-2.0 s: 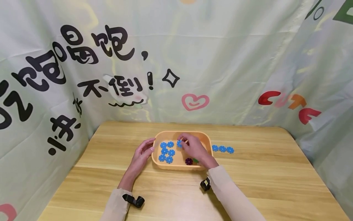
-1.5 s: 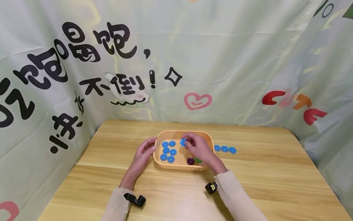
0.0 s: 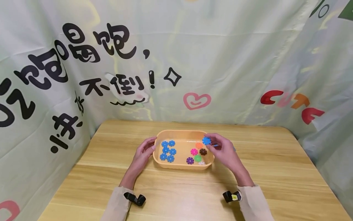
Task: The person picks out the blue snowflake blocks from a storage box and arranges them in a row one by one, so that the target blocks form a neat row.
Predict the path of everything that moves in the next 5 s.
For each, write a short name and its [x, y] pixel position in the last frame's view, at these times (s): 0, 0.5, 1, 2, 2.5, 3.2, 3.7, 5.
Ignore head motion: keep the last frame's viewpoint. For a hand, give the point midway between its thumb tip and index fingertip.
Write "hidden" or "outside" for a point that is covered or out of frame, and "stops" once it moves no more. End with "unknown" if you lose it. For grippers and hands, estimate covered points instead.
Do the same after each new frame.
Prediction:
blue snowflake block: [206, 141] [215, 140] [226, 139] [240, 146] [240, 149] stops
right hand: [209, 141] [218, 140] [228, 138] [244, 146] [243, 150] [243, 151] [241, 145] [207, 144]

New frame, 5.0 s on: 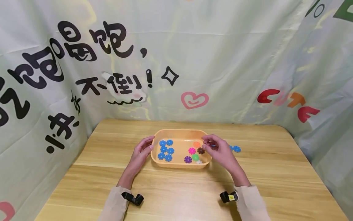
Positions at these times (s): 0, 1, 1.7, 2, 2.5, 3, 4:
blue snowflake block: [170, 151] [170, 151] [170, 151] [171, 151] [171, 152] [171, 149] [185, 142]
right hand: [205, 143] [178, 149] [173, 152] [173, 152] [175, 153] [174, 148] [186, 142]

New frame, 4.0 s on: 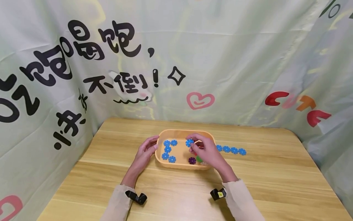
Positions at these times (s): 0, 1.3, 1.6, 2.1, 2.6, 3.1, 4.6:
blue snowflake block: [190, 143] [223, 139] [231, 140] [242, 142] [247, 148] [252, 152] [250, 152]
right hand: [191, 143] [226, 140] [234, 140] [245, 143] [251, 149] [256, 153] [254, 150]

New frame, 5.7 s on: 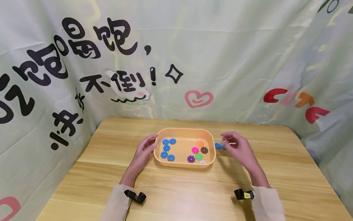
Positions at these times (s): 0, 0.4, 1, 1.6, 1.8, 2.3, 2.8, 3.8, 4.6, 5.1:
blue snowflake block: [171, 158] [171, 158] [171, 158] [171, 158] [171, 158] [171, 157] [171, 157] [181, 148] [196, 143] [205, 140]
right hand: [224, 139] [208, 144] [184, 149] [176, 155] [174, 156] [174, 159] [176, 155] [182, 148] [197, 143] [208, 139]

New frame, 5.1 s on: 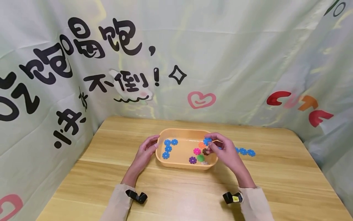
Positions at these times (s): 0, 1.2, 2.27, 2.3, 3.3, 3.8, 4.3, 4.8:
blue snowflake block: [207, 141] [242, 138] [261, 150] [261, 150] [260, 153] stops
right hand: [210, 141] [246, 137] [265, 150] [265, 151] [264, 154] [264, 153] [262, 146] [252, 137]

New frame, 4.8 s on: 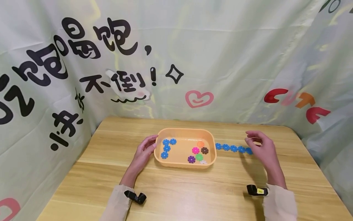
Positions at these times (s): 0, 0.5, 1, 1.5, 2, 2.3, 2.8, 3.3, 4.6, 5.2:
blue snowflake block: [173, 142] [173, 142] [173, 142] [173, 142] [173, 142] [173, 142] [172, 147] [173, 148] [179, 143] [187, 142]
right hand: [250, 136] [229, 134] [206, 141] [189, 145] [179, 142] [176, 143] [176, 148] [175, 150] [181, 144] [188, 144]

